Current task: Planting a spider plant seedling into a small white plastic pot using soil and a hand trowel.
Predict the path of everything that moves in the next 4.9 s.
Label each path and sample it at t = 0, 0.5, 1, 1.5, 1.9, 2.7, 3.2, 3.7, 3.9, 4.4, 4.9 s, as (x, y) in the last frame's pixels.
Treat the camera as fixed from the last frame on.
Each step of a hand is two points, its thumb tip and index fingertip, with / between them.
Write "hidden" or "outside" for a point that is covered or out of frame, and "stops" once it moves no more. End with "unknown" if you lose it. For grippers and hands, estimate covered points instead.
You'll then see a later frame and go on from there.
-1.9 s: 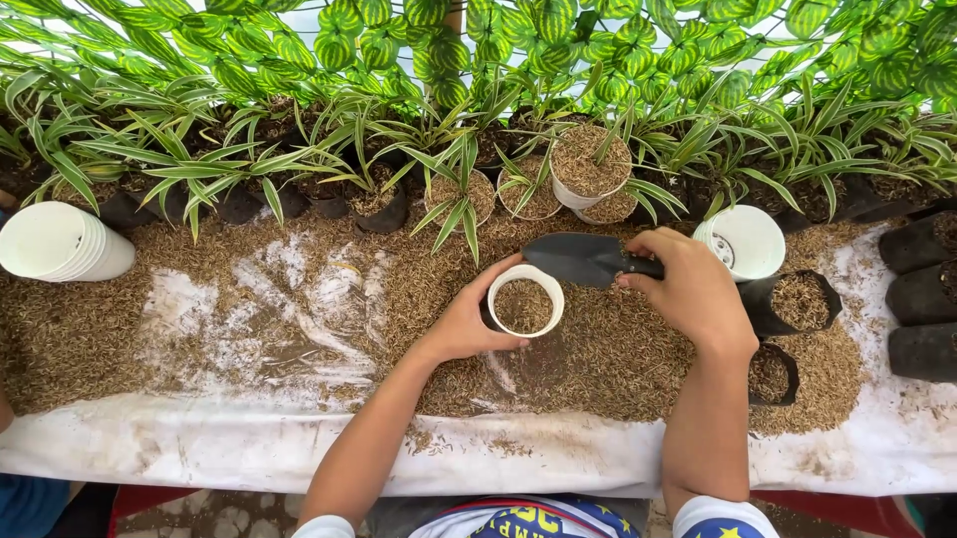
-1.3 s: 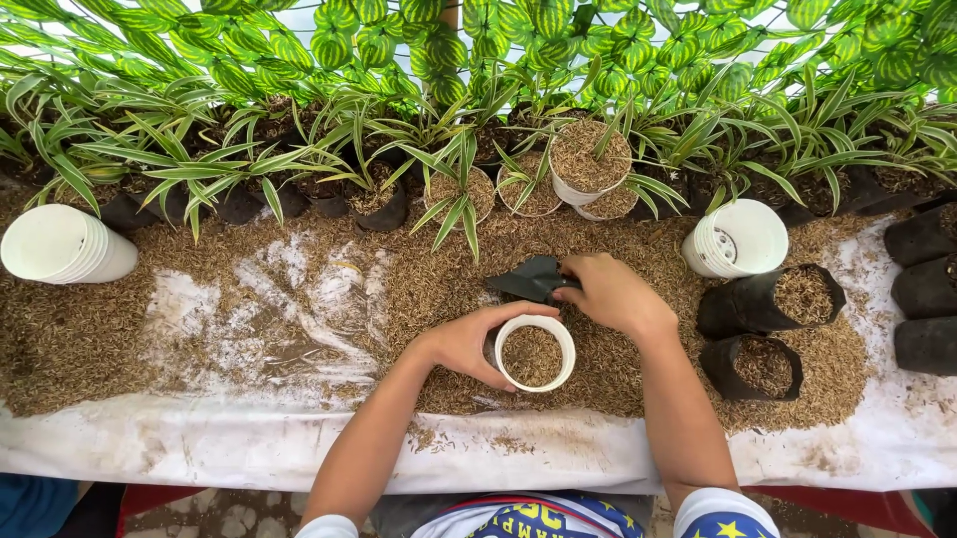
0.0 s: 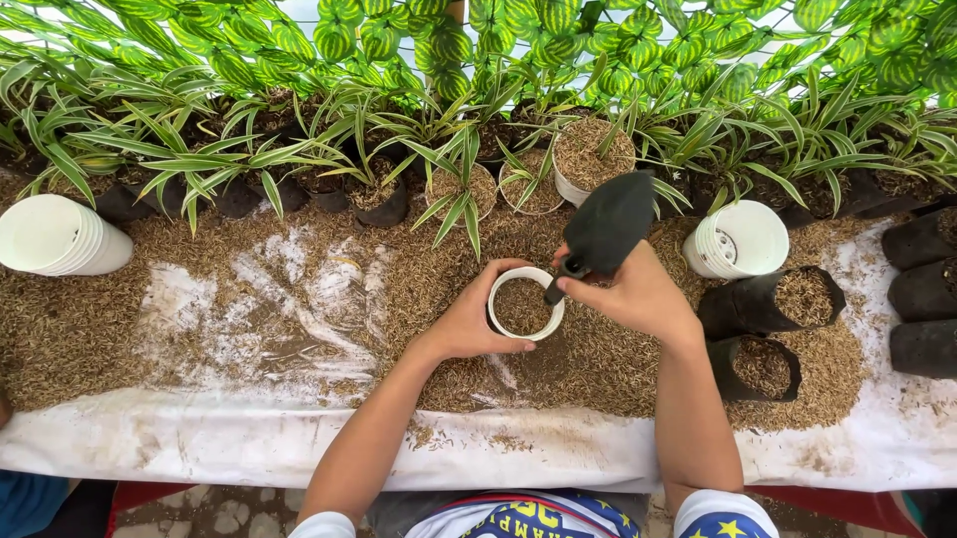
black hand trowel: (598, 239) (576, 257) (573, 262) (585, 258) (561, 278) (576, 260) (583, 259) (572, 249) (573, 249) (564, 249) (560, 257)
left hand: (534, 353)/(527, 267) (536, 353)/(530, 263) (535, 346)/(524, 262) (534, 344)/(514, 264) (536, 347)/(518, 271) (534, 345)/(516, 268) (533, 349)/(516, 270) (543, 347)/(524, 253) (545, 343)/(515, 252) (544, 340)/(513, 257) (538, 342)/(522, 260)
right hand: (559, 281)/(557, 253) (538, 283)/(547, 272) (533, 270)/(545, 278) (545, 275)/(556, 280) (530, 309)/(530, 304) (529, 277)/(548, 285) (531, 280)/(556, 287) (526, 271)/(552, 280) (525, 269)/(551, 278) (522, 266)/(550, 276) (517, 272)/(536, 281)

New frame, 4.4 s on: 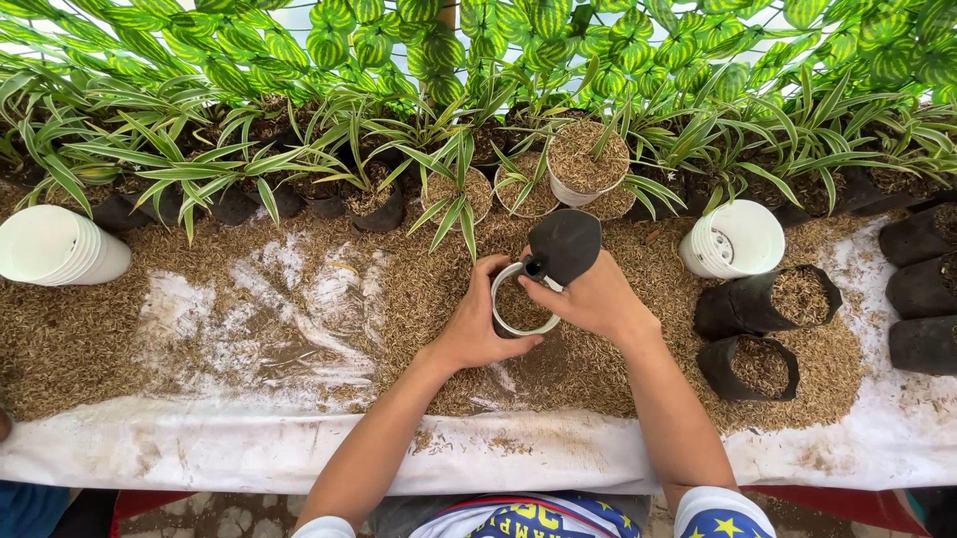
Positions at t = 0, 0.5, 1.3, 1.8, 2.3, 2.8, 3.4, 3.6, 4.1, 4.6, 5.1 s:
black hand trowel: (559, 251) (555, 259) (562, 288) (583, 263) (562, 263) (569, 259) (570, 258) (565, 260) (565, 257) (550, 269) (550, 265)
left hand: (541, 342)/(509, 259) (535, 344)/(518, 263) (537, 344)/(518, 270) (546, 342)/(517, 261) (537, 364)/(537, 264) (546, 349)/(529, 257) (543, 338)/(523, 254) stops
right hand: (518, 269)/(545, 279) (512, 275)/(532, 283) (540, 325)/(526, 305) (540, 287)/(551, 272) (526, 286)/(540, 283) (529, 282)/(547, 274) (528, 276)/(537, 277) (521, 279)/(522, 276) (530, 287)/(538, 278) (520, 298)/(521, 292) (521, 292)/(523, 286)

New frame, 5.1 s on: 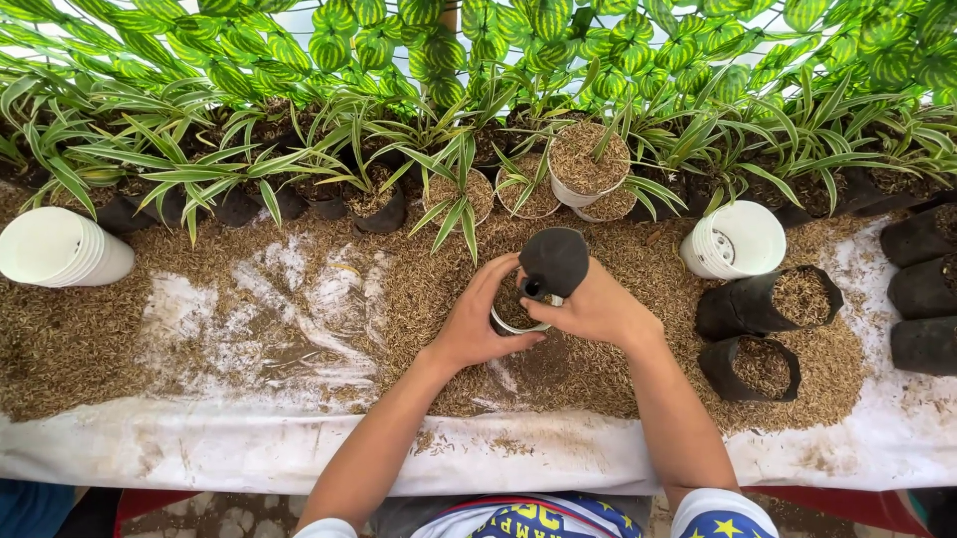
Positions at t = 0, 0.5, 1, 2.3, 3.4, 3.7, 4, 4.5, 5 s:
small white plastic pot: (519, 303) (521, 305) (522, 302) (526, 297) (525, 299) (523, 299) (522, 299) (519, 309) (508, 320)
black hand trowel: (550, 266) (557, 263) (559, 267) (589, 254) (609, 295) stops
spider plant seedling: (368, 179) (368, 179) (368, 179) (368, 179) (368, 179) (368, 179) (368, 179) (368, 179) (341, 157)
left hand: (543, 338)/(525, 263) (543, 338)/(524, 264) (544, 338)/(519, 256) (548, 336)/(529, 270) (544, 337)/(523, 278) (543, 337)/(525, 281) (544, 337)/(527, 281) (542, 336)/(523, 304) (540, 340)/(531, 301)
right hand: (522, 294)/(524, 288) (534, 297)/(525, 286) (531, 300)/(521, 288) (550, 280)/(541, 268) (541, 298)/(538, 263) (530, 294)/(531, 262) (527, 301)/(529, 264) (404, 221)/(399, 202) (349, 174)/(362, 178)

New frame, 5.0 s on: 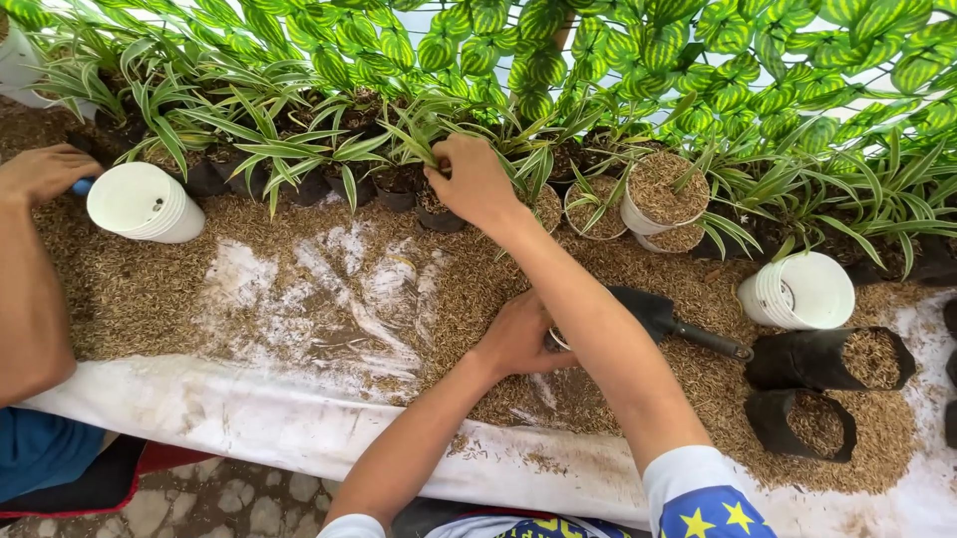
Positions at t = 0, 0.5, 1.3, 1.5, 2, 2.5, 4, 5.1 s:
small white plastic pot: (559, 335) (589, 315) (578, 318) stops
black hand trowel: (668, 323) (668, 323) (668, 323) (668, 323) (668, 323) (668, 323) (676, 321) (650, 294)
spider plant seedling: (426, 152) (620, 283) (596, 310) (597, 307) (603, 308) (585, 309) stops
left hand: (591, 360)/(584, 320) (604, 362)/(592, 292) (585, 326)/(587, 320) (584, 326)/(588, 318) (588, 326)/(595, 307) (574, 318)/(586, 304) (587, 319)/(589, 309) (587, 319)/(583, 313)
right hand: (429, 170)/(440, 176) (612, 298)/(611, 301) (585, 329)/(575, 312) (586, 324)/(590, 322) (606, 319)/(609, 317) (585, 316)/(595, 320) (693, 346)/(699, 330) (657, 309)/(651, 307)

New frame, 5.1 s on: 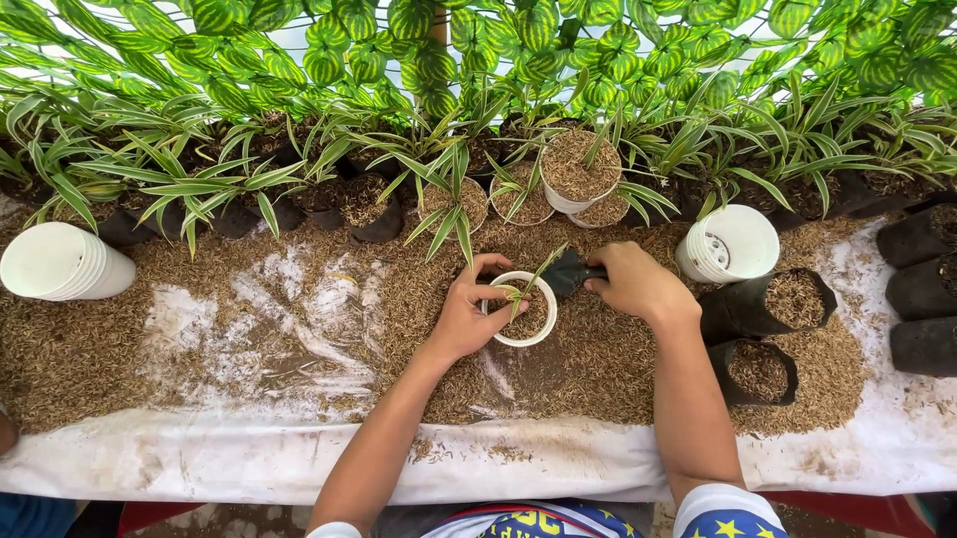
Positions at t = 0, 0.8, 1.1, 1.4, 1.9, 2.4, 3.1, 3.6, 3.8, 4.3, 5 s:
black hand trowel: (573, 272) (579, 274) (592, 283) (591, 272) (632, 225) (586, 281) (587, 267) (585, 263) (578, 265) (587, 279) (588, 280)
right hand: (592, 284)/(589, 282) (626, 291)/(618, 272) (631, 303)/(624, 279) (634, 296)/(627, 262) (579, 283)/(575, 248) (557, 313)/(546, 293) (543, 285)/(562, 292) (531, 278)/(552, 294) (532, 279)/(551, 294) (544, 302)/(577, 312) (540, 293)/(561, 304)

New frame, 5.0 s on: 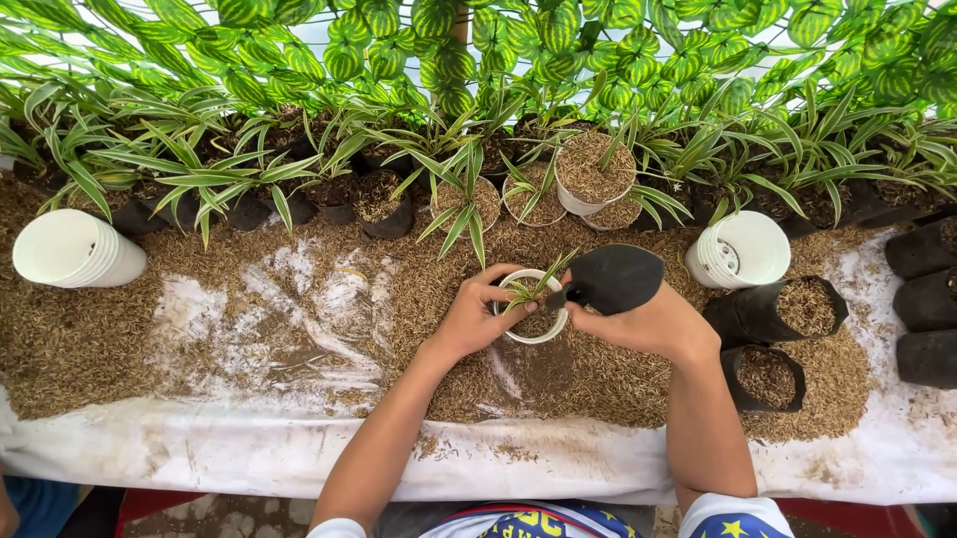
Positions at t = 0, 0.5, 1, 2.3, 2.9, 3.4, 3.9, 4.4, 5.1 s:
small white plastic pot: (531, 306) (531, 307) (531, 304) (535, 303) (536, 302) (537, 310) (536, 313) (540, 324) (535, 301)
black hand trowel: (607, 281) (602, 262) (603, 262) (605, 262) (669, 228) (634, 298) (650, 297) (575, 277) (598, 267)
spider plant seedling: (531, 293) (533, 293) (531, 293) (532, 286) (532, 290) (536, 301) (533, 304) (534, 316) (529, 293)
left hand: (534, 306)/(536, 303) (537, 310)/(537, 304) (541, 352)/(526, 266) (549, 347)/(532, 283) (546, 348)/(530, 284) (540, 354)/(539, 296) (536, 356)/(535, 298) (541, 369)/(534, 320) (540, 342)/(519, 283)
right hand: (554, 293)/(575, 305) (551, 282)/(573, 296) (551, 280)/(577, 296) (553, 274)/(584, 281) (641, 267)/(659, 273) (666, 323)/(660, 293) (692, 325)/(688, 298) (599, 306)/(592, 293) (643, 287)/(631, 260)

